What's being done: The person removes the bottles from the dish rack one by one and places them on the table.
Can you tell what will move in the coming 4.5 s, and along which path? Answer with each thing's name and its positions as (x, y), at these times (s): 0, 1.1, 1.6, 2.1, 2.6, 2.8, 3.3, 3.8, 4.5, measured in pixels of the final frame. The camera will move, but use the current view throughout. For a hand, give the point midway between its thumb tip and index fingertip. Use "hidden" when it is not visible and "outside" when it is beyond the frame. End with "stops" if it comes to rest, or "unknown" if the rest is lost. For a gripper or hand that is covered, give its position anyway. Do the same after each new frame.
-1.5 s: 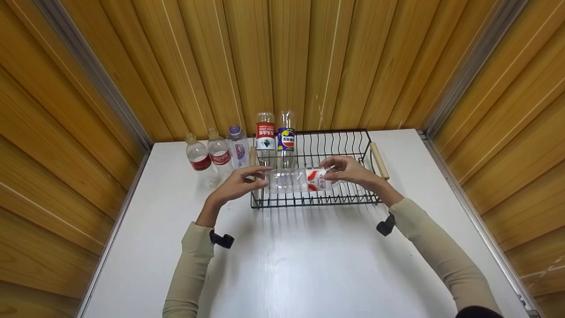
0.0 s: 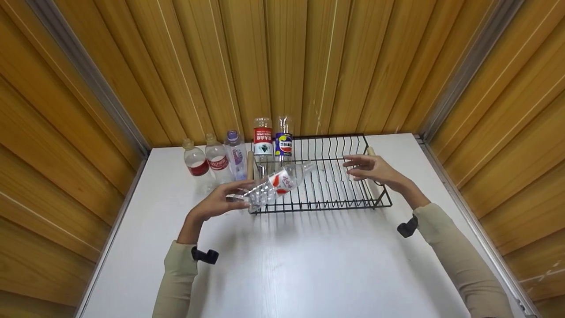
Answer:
clear bottle with white label and red swoosh: (275, 186) (231, 177) (221, 177) (200, 176) (190, 188) (190, 190) (188, 196) (182, 189) (182, 179)
left hand: (258, 197) (227, 199) (227, 202) (213, 196) (205, 201) (204, 202) (196, 206) (191, 200) (190, 192)
right hand: (353, 168) (385, 166) (385, 171) stops

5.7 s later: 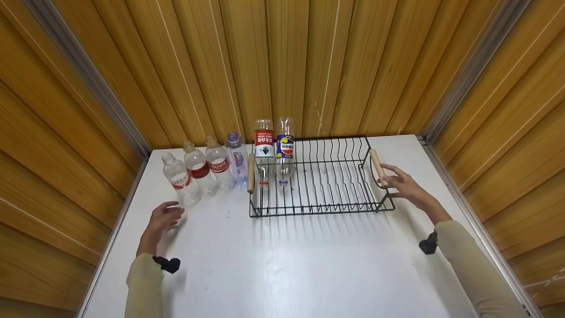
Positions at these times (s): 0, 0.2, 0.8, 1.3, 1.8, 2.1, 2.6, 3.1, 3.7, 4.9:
left hand: (186, 210) (189, 214) (208, 203) (235, 192) (255, 196) stops

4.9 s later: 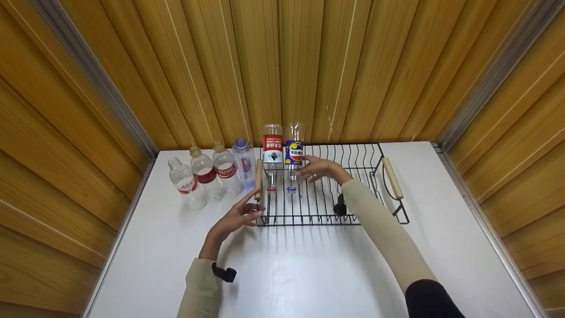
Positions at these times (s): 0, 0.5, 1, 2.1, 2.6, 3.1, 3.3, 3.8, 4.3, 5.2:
clear Pepsi bottle with blue label: (294, 157) (293, 157) (294, 157) (310, 156) (315, 157) (304, 168) (306, 172) (315, 183) (318, 189) (313, 203)
left hand: (265, 204) (265, 204) (265, 203) (266, 203) (266, 204) (266, 204) (266, 204) (266, 204) (261, 195) (296, 209)
right hand: (304, 168) (300, 167) (300, 168) (319, 167) (324, 174) (328, 171) (332, 173) (341, 177) (345, 182) (341, 194)

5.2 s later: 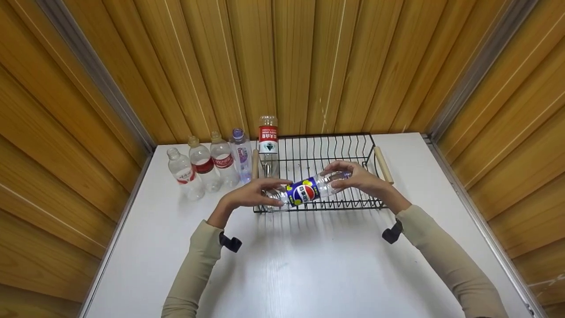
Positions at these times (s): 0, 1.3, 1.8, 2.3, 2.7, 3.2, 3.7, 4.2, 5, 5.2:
clear Pepsi bottle with blue label: (307, 190) (269, 180) (249, 177) (228, 178) (213, 181) (189, 191) (178, 200) (165, 204) (162, 193) (161, 190)
left hand: (291, 197) (259, 194) (244, 195) (232, 198) (220, 199) (201, 205) (187, 214) (175, 216) (172, 207) (172, 204)
right hand: (333, 182) (392, 162) (391, 173) stops

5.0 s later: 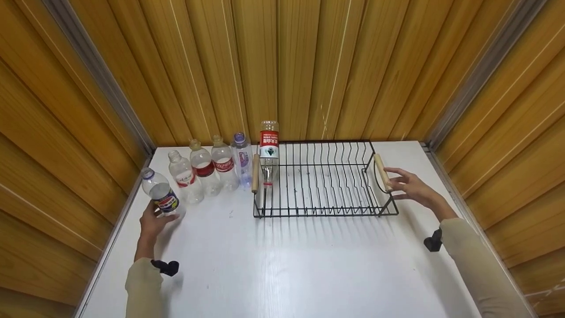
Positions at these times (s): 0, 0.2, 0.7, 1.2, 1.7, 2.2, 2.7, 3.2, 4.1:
left hand: (172, 210) (172, 206) (171, 203) (172, 202) (166, 206) (168, 216) (191, 210) (223, 202) (262, 201)

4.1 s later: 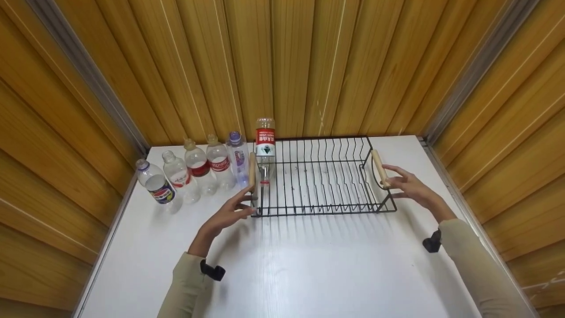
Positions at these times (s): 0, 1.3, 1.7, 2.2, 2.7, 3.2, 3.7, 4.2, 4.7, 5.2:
clear bottle with red and white label and green mountain logo: (265, 150) (265, 150) (265, 150) (265, 150) (265, 150) (266, 151) (266, 151) (281, 150) (309, 145) (318, 151)
right hand: (390, 176) (372, 160) (331, 162) (292, 164) (277, 164) (271, 166) (273, 165) (288, 165) (315, 160) (328, 165)

